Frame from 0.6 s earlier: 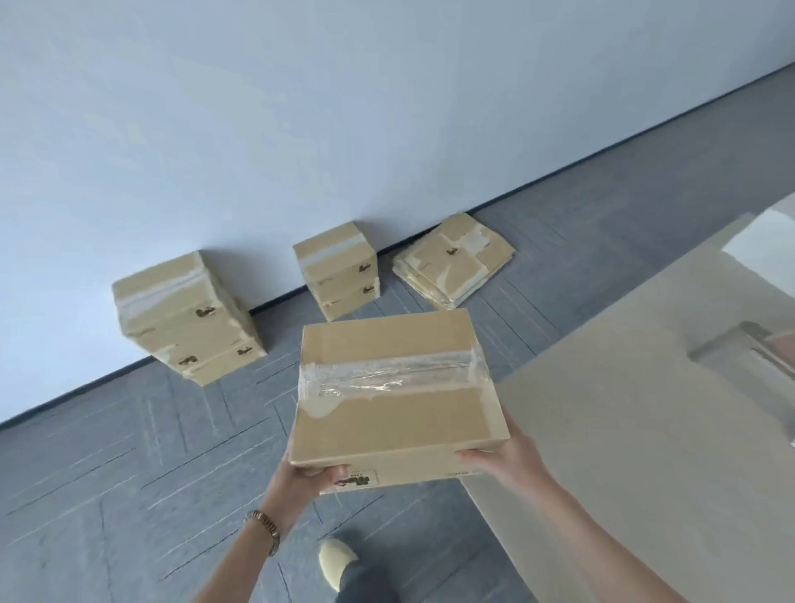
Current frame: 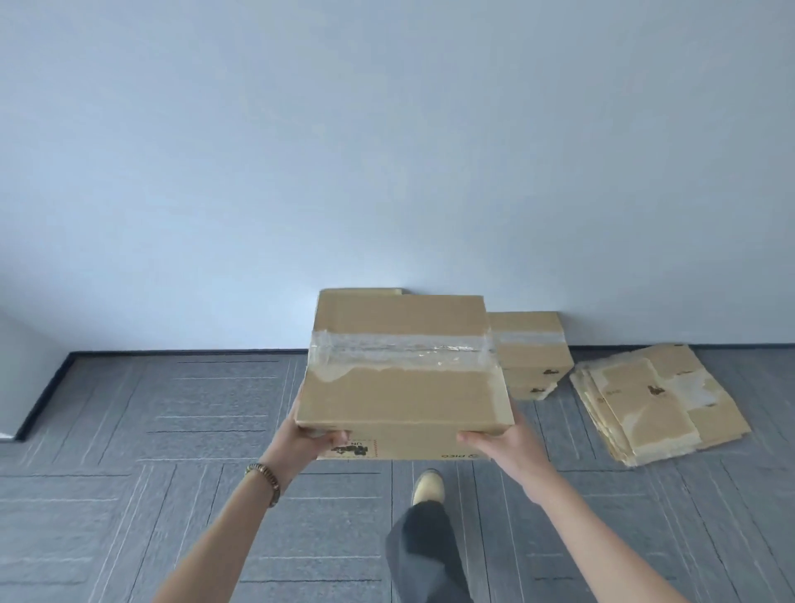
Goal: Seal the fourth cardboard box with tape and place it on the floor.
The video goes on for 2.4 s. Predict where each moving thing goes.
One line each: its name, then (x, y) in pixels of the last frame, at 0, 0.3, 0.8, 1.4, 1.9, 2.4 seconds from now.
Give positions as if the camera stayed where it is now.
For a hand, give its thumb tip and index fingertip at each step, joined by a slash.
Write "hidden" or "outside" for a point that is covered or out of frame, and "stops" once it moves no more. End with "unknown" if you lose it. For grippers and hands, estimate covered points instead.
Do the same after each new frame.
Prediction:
taped brown cardboard box: (402, 373) (367, 293) (345, 275) (351, 292) stops
left hand: (343, 449)/(331, 408) (321, 353)/(311, 326) (306, 318)/(299, 303) (318, 332)/(311, 317) (321, 337)/(317, 324) (315, 329)/(304, 321)
right hand: (455, 439)/(478, 396) (410, 331)/(432, 293) (380, 308)/(393, 295) (377, 327)/(387, 329) (377, 325)/(382, 324) (379, 317)/(396, 299)

